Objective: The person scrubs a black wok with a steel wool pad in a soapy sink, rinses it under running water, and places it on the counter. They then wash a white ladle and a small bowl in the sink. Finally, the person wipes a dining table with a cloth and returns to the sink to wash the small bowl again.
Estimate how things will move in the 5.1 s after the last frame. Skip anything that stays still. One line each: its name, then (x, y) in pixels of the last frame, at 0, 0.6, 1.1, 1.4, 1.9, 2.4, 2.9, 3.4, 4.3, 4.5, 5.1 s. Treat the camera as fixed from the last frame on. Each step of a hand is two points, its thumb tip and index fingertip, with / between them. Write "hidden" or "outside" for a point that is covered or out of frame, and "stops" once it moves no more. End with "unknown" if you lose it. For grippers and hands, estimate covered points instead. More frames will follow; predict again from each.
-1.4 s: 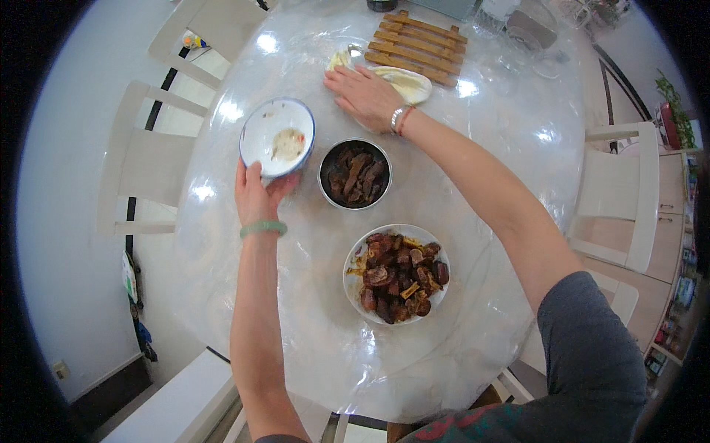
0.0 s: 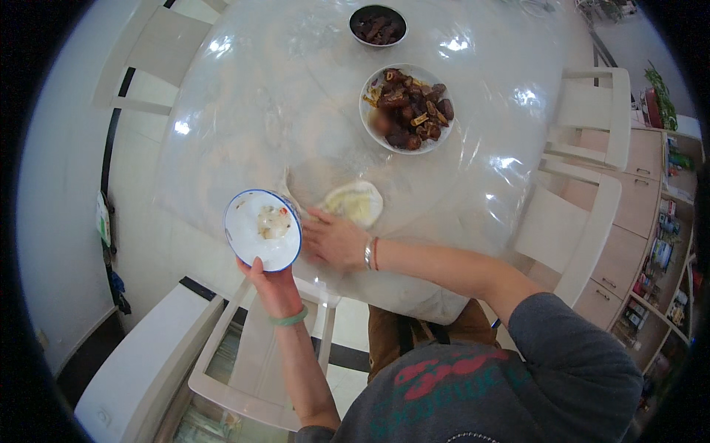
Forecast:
small white bowl with blue rim: (263, 230) (370, 262) (393, 307) (377, 363) outside outside outside outside outside outside outside
pale yellow cloth: (347, 207) (479, 171) (452, 267) (410, 357) (379, 420) outside outside outside outside outside outside
left hand: (257, 258)/(241, 241) (361, 290)/(337, 274) (386, 332)/(365, 317) (373, 381)/(354, 370) outside outside outside outside outside outside outside
right hand: (312, 260)/(293, 234) (460, 189)/(450, 162) (443, 283)/(429, 271) (394, 340)/(382, 334) (342, 433)/(345, 434) outside outside outside outside outside outside

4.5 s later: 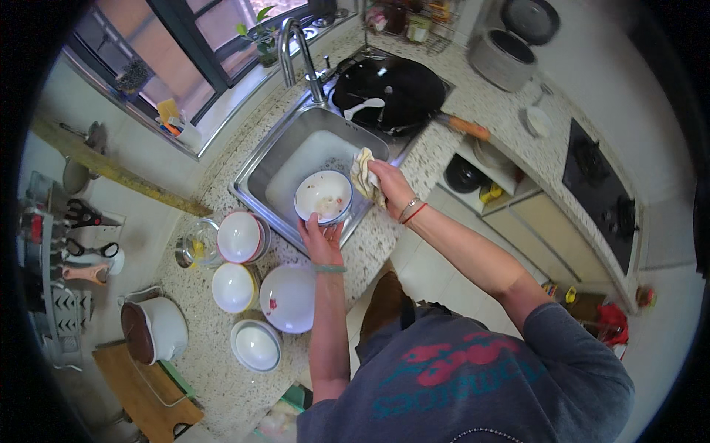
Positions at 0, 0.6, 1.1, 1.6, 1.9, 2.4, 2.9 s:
small white bowl with blue rim: (324, 198) (328, 209) (331, 211) (324, 207) (329, 203) (320, 197) (330, 207)
pale yellow cloth: (365, 177) (335, 170) (349, 191) (322, 205) (335, 200) (324, 201) (330, 183)
left hand: (312, 216)/(306, 212) (317, 209)/(308, 214) (313, 213)/(311, 218) (313, 206)/(314, 211) (317, 200)/(313, 205) (311, 198)/(304, 198) (320, 215)/(314, 214)
right hand: (368, 163)/(357, 166) (347, 179)/(339, 172) (350, 195)/(350, 192) (321, 209)/(327, 211) (338, 216)/(336, 214) (327, 214)/(326, 215) (332, 184)/(328, 182)

